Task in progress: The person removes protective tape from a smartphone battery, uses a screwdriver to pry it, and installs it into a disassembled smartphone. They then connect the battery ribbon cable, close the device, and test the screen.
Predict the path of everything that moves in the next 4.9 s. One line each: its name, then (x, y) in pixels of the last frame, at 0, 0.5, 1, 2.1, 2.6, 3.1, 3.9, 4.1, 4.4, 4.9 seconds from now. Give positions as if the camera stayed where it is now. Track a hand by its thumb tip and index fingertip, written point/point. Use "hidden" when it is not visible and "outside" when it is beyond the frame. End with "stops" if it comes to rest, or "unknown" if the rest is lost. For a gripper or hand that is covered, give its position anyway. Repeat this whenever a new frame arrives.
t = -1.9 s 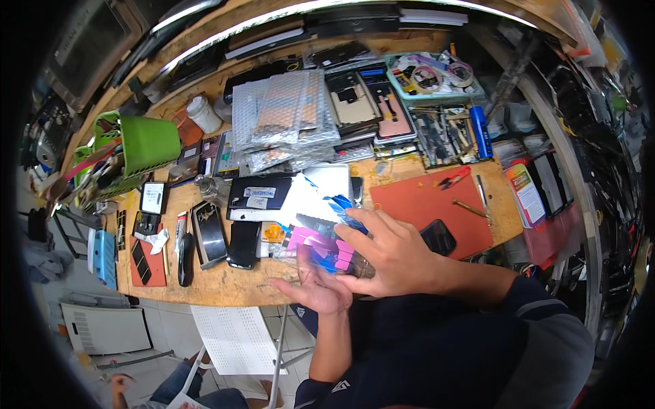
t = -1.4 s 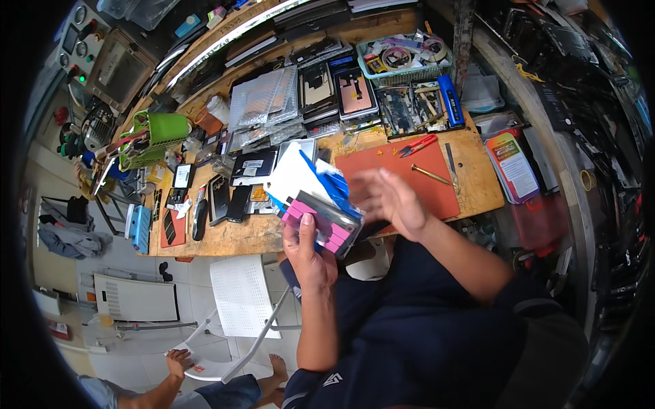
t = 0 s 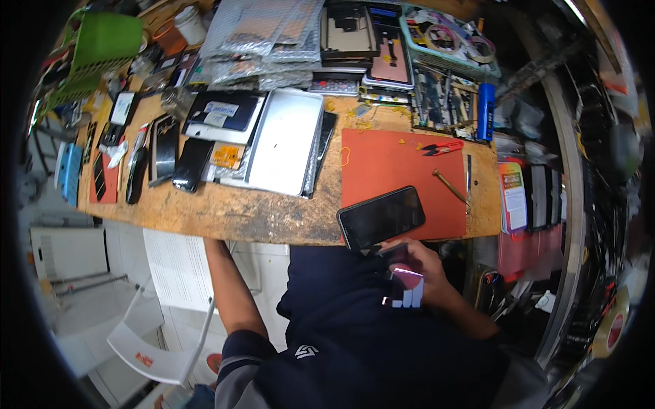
black phone battery: (401, 270) (388, 207) (400, 196) (394, 220) (358, 213) (355, 237) (386, 218) stops
pink adhesive liner sheet: (406, 282) (410, 209) (414, 187) (412, 201) (425, 210) (390, 231) (434, 198) (433, 219) (400, 212) (389, 230)
clear plastic battery wrap: hidden hidden (401, 193) (395, 218) (359, 210) (262, 219) hidden hidden hidden hidden
black smartphone: (382, 217) (381, 183) (385, 152) stops
left hand: (190, 202)/(186, 197) (205, 182)/(201, 181) (337, 279)/(331, 239) (383, 207)/(373, 185) (334, 192)/(330, 186) (212, 204)/(216, 208) (192, 190)/(197, 187) (230, 204)/(223, 203) (371, 302)/(374, 270) (310, 197)/(304, 191)
right hand: (387, 270)/(388, 256) (385, 208)/(388, 208) (404, 213)/(406, 190) (410, 220)/(405, 210) (420, 218)/(420, 194) (383, 248)/(391, 250) (422, 223)/(423, 212) (428, 233)/(452, 189) (400, 235)/(412, 181) (398, 252)/(387, 212)

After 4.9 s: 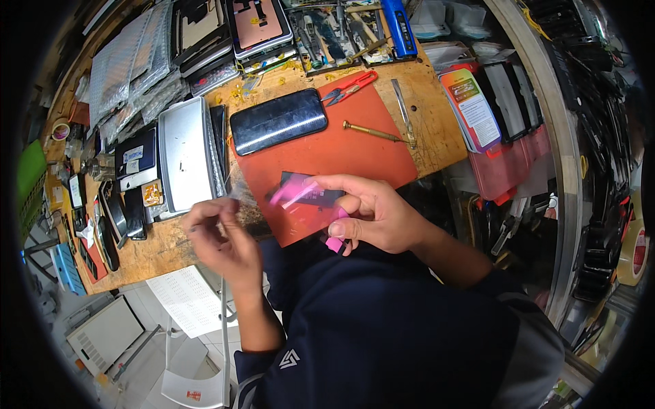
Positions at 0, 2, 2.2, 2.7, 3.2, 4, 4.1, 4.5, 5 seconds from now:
pink adhesive liner sheet: (312, 207) (321, 203) (318, 198) stops
left hand: (223, 204)/(213, 203) (291, 269)/(294, 263) (270, 257)/(274, 248) (269, 233)/(272, 224) (273, 234)/(276, 221) (271, 230)/(275, 221) (271, 230)/(275, 221) (271, 232)/(275, 221) (280, 220)/(279, 199)
right hand: (327, 229)/(309, 185) (331, 194)/(336, 197) (323, 187)/(326, 190) (319, 190)/(322, 195) (321, 189)/(326, 193) (325, 179)/(330, 188) stops

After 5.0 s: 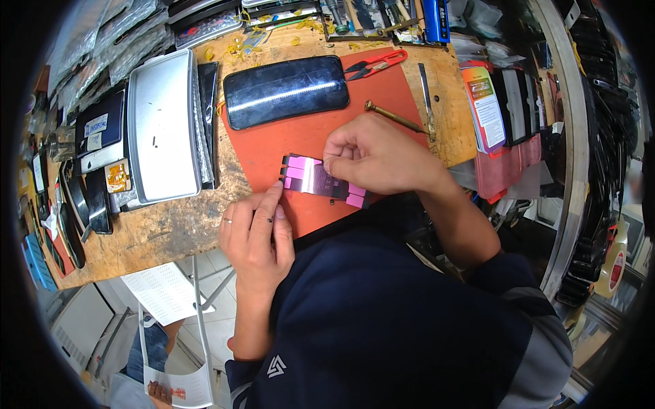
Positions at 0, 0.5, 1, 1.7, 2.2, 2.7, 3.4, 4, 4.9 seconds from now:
black phone battery: (317, 178) (317, 178) (321, 181) (324, 177) (325, 162) (311, 159) (341, 163) (300, 155) (301, 221)
pink adhesive liner sheet: (323, 181) (323, 182) (320, 181) (324, 176) (329, 157) (317, 153) (346, 157) (299, 156) (299, 218)
left hand: (276, 209)/(278, 185) (279, 211)/(280, 185) (312, 203)/(297, 162) (305, 215)/(285, 176) (314, 208)/(293, 194) (334, 190)/(324, 184) (352, 211)/(336, 174) (269, 195)/(260, 168) (261, 197)/(230, 199)
right hand: (332, 167)/(337, 173) (334, 166)/(338, 174) (326, 167)/(350, 156) (353, 196)/(354, 148) (348, 170)/(353, 162) (340, 170)/(348, 173) (354, 170)/(338, 153) (303, 156)/(285, 155) (301, 212)/(293, 221)

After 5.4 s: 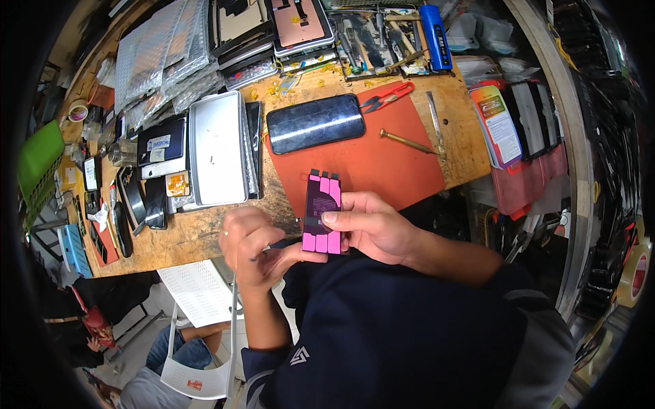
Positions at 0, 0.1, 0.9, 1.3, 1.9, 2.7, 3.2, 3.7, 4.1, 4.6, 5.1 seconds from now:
black phone battery: (323, 215) (325, 222) (314, 231) (314, 242) (309, 232) (301, 203) (306, 204) (303, 204) (309, 207) (309, 213) (322, 196)
pink adhesive liner sheet: (323, 215) (325, 222) (314, 231) (312, 244) (309, 232) (300, 204) (306, 204) (303, 204) (309, 207) (309, 213) (322, 196)
left hand: (321, 246)/(277, 230) (287, 218)/(254, 219) (283, 226)/(276, 231) (305, 239)/(304, 240) (304, 216)/(293, 220) (293, 197)/(292, 193) (297, 200)/(297, 196) (292, 202)/(292, 197) (302, 205)/(296, 197) (283, 188)/(291, 200) (245, 190)/(283, 189)
right hand: (326, 214)/(319, 220) (326, 224)/(320, 228) (323, 238)/(322, 229) (324, 241)/(323, 236) (326, 234)/(327, 226) (322, 225)/(323, 221) (326, 197)/(327, 202) (321, 219)/(324, 211) (339, 183)/(335, 206) (327, 237)/(328, 223) (337, 220)/(335, 212)

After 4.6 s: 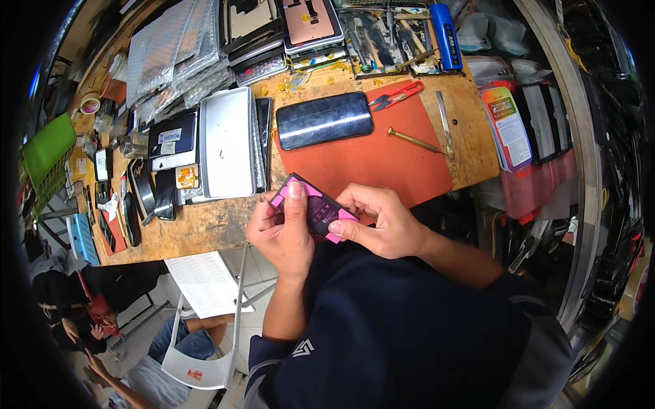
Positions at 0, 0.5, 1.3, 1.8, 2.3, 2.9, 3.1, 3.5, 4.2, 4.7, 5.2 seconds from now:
black phone battery: (314, 209) (328, 192) (325, 197) (323, 202) (328, 201) (330, 198) (347, 166) (354, 163) (364, 157) (350, 169) (338, 182)
pink adhesive liner sheet: (314, 209) (328, 192) (329, 199) (324, 202) (331, 207) (338, 208) (360, 204) (356, 207) (356, 235) (304, 285) hidden
left hand: (290, 184)/(298, 196) (252, 184)/(290, 184) (327, 199)/(318, 197) (308, 188)/(300, 187) (318, 200)/(316, 198) (329, 206)/(329, 207) (351, 221)/(351, 224) (350, 227)/(353, 232) (342, 232)/(341, 236) (310, 268)/(316, 265) (223, 200)/(219, 198)
right hand: (331, 233)/(333, 219) (342, 216)/(341, 209) (332, 217)/(328, 210) (334, 222)/(328, 213) (338, 223)/(327, 214) (340, 212)/(341, 209) (350, 189)/(347, 183) (356, 177)/(345, 168) (365, 164)/(354, 158) (346, 184)/(342, 175) (343, 192)/(340, 186)

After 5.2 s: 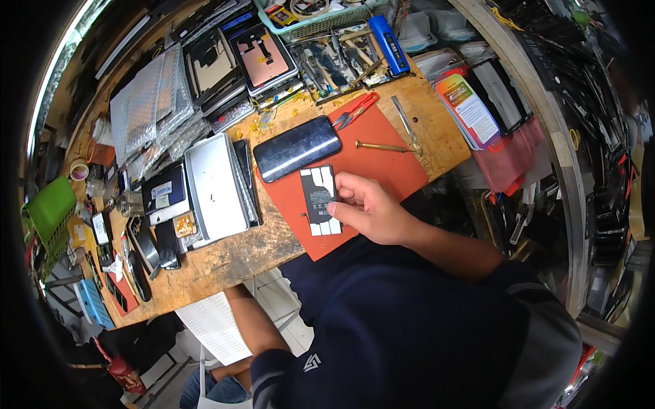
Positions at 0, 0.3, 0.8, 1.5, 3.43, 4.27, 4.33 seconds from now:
black phone battery: (321, 200) (308, 208) (325, 207) (291, 223) (287, 230) stops
blue electric screwdriver: (389, 45) (389, 45) (389, 45) (408, 62) (386, 221) (424, 147) (422, 151)
left hand: (222, 245)/(219, 244) (312, 266)/(300, 252) (323, 211)/(321, 211) (273, 214)/(285, 211) (275, 218)/(282, 213) (271, 225)/(277, 217) (279, 225)/(283, 216)
right hand: (328, 208)/(324, 204) (316, 216)/(313, 211) (334, 202)/(339, 189) (386, 56)/(392, 44) (375, 223)/(344, 207) (436, 115)/(398, 101) (426, 130)/(390, 114)

